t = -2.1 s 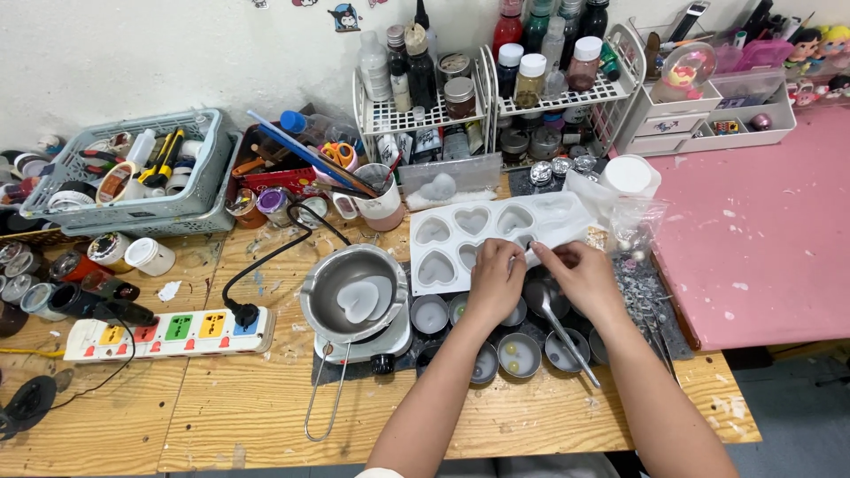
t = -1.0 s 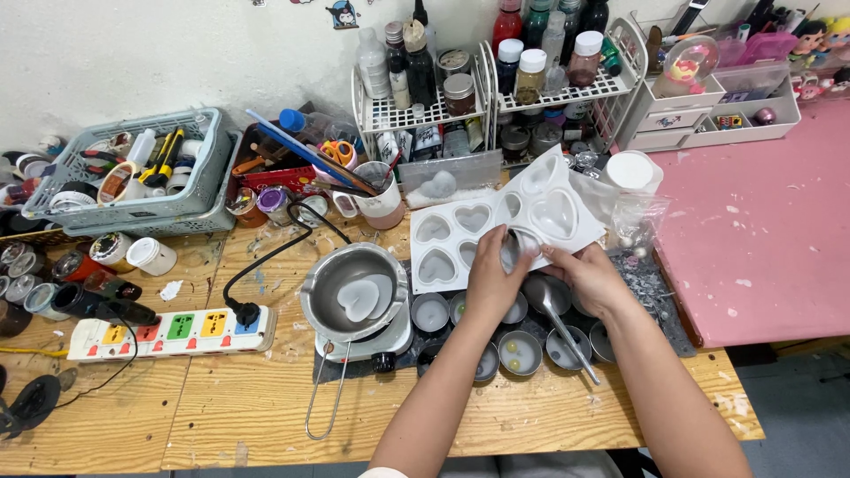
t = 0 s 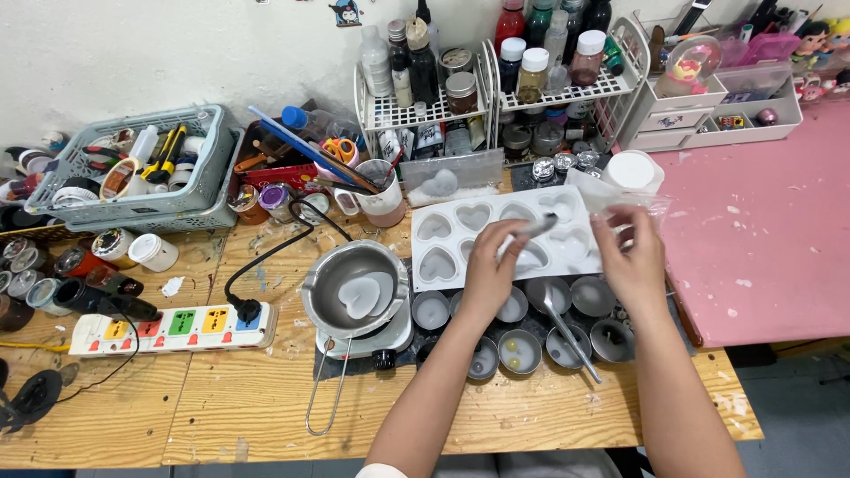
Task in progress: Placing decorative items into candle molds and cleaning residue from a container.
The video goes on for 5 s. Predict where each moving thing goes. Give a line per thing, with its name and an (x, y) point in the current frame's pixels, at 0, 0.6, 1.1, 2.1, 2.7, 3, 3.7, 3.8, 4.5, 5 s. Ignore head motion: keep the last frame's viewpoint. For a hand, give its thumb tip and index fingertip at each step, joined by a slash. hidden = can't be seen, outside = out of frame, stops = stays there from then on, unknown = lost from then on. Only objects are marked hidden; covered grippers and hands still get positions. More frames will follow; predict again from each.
translucent wax heart: (535, 228) (527, 255) (521, 260) (511, 260) (511, 257) (519, 262) (511, 276) stops
small black decoration: (550, 218) (540, 262) (534, 273) (520, 279) (522, 276) (531, 278) hidden hidden hidden (521, 277)
left hand: (520, 236)/(520, 223) (522, 261)/(519, 261) (508, 262)/(515, 270) (504, 261)/(497, 273) (505, 259)/(500, 271) (502, 260)/(513, 277) (538, 303)/(497, 264) (539, 301)/(495, 263) (539, 292)/(495, 273) (516, 265)/(498, 270)
right hand: (589, 226)/(623, 203) (547, 265)/(546, 248) (539, 270)/(534, 253) (520, 293)/(520, 264) (521, 282)/(526, 265) (538, 270)/(540, 235) (523, 274)/(510, 265) (526, 272)/(512, 266) (527, 270)/(514, 262) (525, 265)/(512, 258)

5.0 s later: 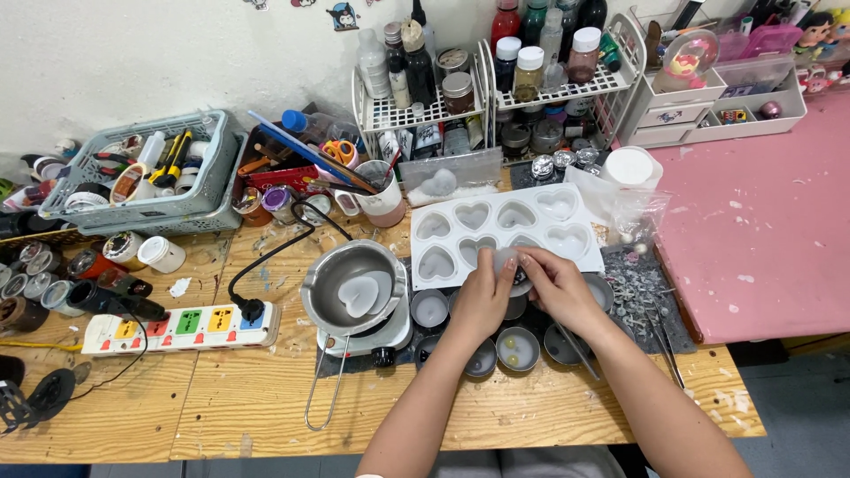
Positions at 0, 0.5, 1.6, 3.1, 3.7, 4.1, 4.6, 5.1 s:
translucent wax heart: (513, 270) (513, 266) (509, 269) (374, 286) stops
left hand: (513, 262)/(496, 268) (497, 255)/(502, 264) (496, 256)/(501, 253) (481, 272)/(477, 252) (530, 241)/(507, 198) (526, 246)/(497, 200) (517, 230)/(506, 202) (510, 220)/(503, 220)
right hand: (522, 262)/(510, 256) (519, 289)/(514, 265) (577, 250)/(579, 240) (536, 202)/(537, 193) (518, 202)/(533, 196) (515, 189)/(521, 185) (509, 189)/(514, 180) (529, 200)/(527, 192)

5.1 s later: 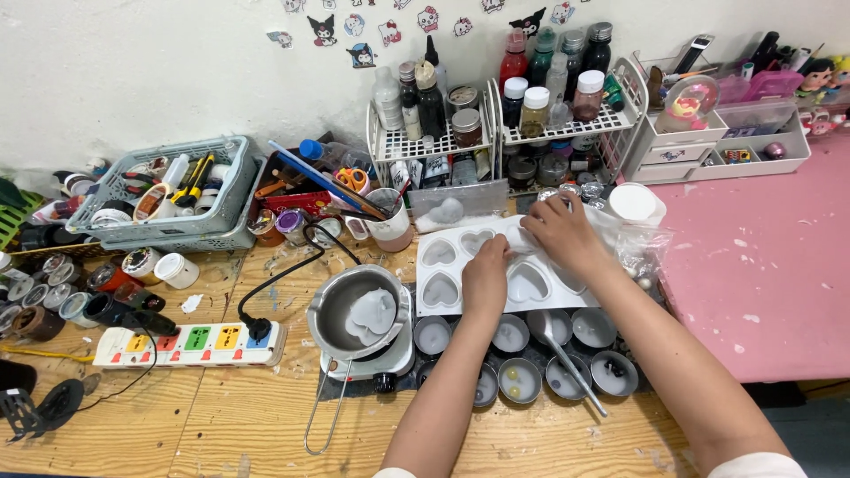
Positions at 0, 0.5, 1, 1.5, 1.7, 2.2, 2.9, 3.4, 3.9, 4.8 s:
translucent wax heart: (517, 239) (509, 241) (480, 257) (478, 280) (484, 286) (449, 276) (384, 306) stops
left hand: (510, 252)/(503, 251) (491, 239)/(486, 243) (473, 258)/(469, 263) (465, 281)/(460, 274) (468, 286)/(467, 276) (431, 281)/(467, 272) (470, 308)/(471, 295) (478, 306)/(477, 303) (488, 308)/(482, 295) (467, 275)/(480, 267)
right hand: (530, 233)/(528, 225) (533, 274)/(535, 249) (516, 273)/(515, 264) (622, 280)/(624, 270) (595, 266)/(598, 258) (456, 273)/(460, 267) (535, 278)/(533, 268) (500, 308)/(494, 296) (494, 276)/(492, 265) (496, 271)/(490, 262)

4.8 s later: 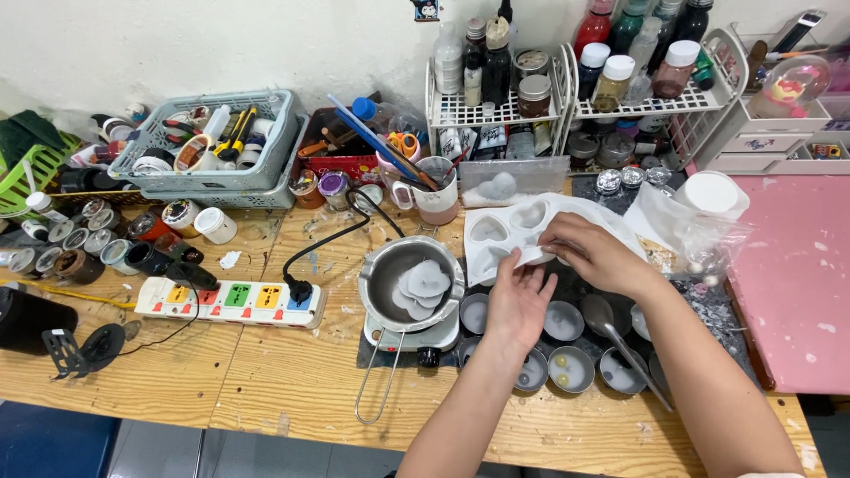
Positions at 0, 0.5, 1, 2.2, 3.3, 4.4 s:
white silicone heart mold: (555, 239) (554, 235) (587, 234) (570, 240) (571, 246) (582, 251)
translucent wax heart: (529, 267) (529, 267) (529, 267) (562, 253) (559, 257) (467, 253)
left hand: (517, 254)/(528, 247) (533, 257)/(549, 257) (534, 251)/(573, 238) (537, 260)/(539, 250) (540, 255)/(542, 246) (554, 259)/(577, 243)
right hand: (552, 253)/(545, 243) (571, 271)/(565, 262) (602, 303)/(587, 273) (568, 285)/(575, 229) (567, 270)/(584, 240) (482, 278)/(467, 258)

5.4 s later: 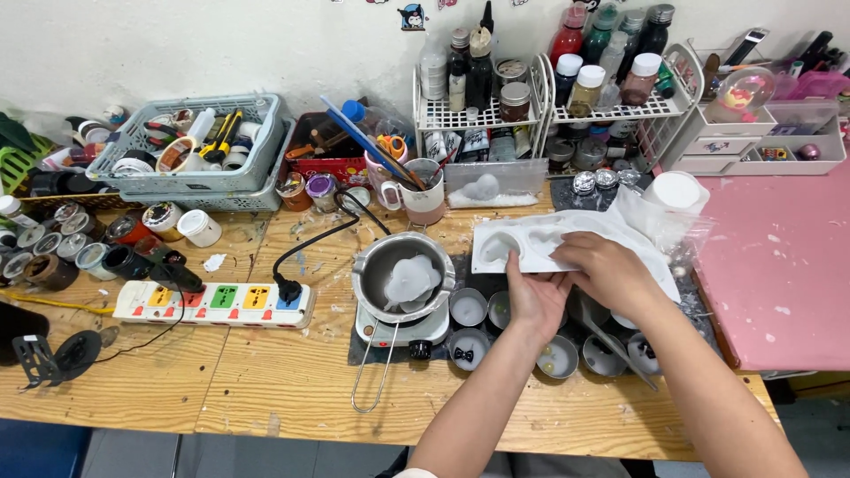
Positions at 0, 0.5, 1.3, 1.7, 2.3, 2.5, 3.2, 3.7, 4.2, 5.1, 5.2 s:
white silicone heart mold: (571, 247) (578, 243) (588, 250) (586, 254) (584, 254) (583, 253) (585, 249) (582, 243) (580, 253) (584, 259) (583, 260)
translucent wax heart: (499, 248) (499, 248) (499, 248) (538, 250) (532, 231) (537, 205) (416, 274) stops
translucent wax heart: (532, 208) (532, 208) (532, 208) (532, 208) (532, 208) (532, 208) (532, 208) (532, 208) (532, 208) (525, 231) (521, 232)
left hand: (508, 253)/(548, 243) (496, 243)/(499, 237) (490, 248)/(504, 242) (489, 245)/(496, 242) (492, 252)/(502, 246) (491, 257)/(501, 247) (507, 242)/(510, 241) (500, 258)/(498, 250) (513, 232)/(496, 216) (500, 235)/(503, 228) (500, 234)/(502, 229)
right hand: (573, 278)/(558, 255) (582, 277)/(566, 260) (525, 278)/(526, 234) (540, 255)/(534, 243) (556, 228)/(555, 217) (559, 208)/(561, 197) (509, 209)/(502, 196) (538, 210)/(540, 198) (538, 227)/(549, 224) (527, 271)/(525, 233) (538, 260)/(531, 242)

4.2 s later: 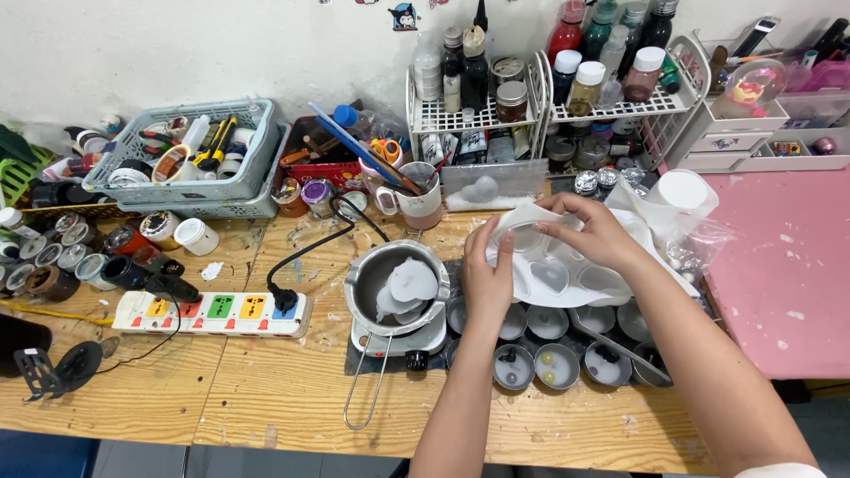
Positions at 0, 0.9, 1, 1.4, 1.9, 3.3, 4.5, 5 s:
white silicone heart mold: (584, 255) (588, 262) (587, 263) (580, 259) (584, 253) (568, 272) (565, 282) (548, 283)
translucent wax heart: (526, 239) (523, 238) (520, 238) (532, 222) (392, 295) (408, 284) stops
translucent wax heart: hidden hidden hidden hidden (548, 239) (548, 239) (549, 249) (522, 247)
left hand: (514, 235)/(497, 218) (500, 238)/(504, 230) (501, 237)/(503, 231) (502, 240)/(497, 231) (513, 246)/(497, 226) (548, 267)/(544, 226) (557, 267)/(551, 255) (521, 246)/(514, 236)
right hand: (541, 229)/(552, 225) (529, 275)/(525, 236) (541, 263)/(533, 245) (542, 218)/(541, 203) (399, 287)/(365, 274) (558, 223)/(565, 213) (543, 223)/(552, 210) (536, 259)/(536, 250)

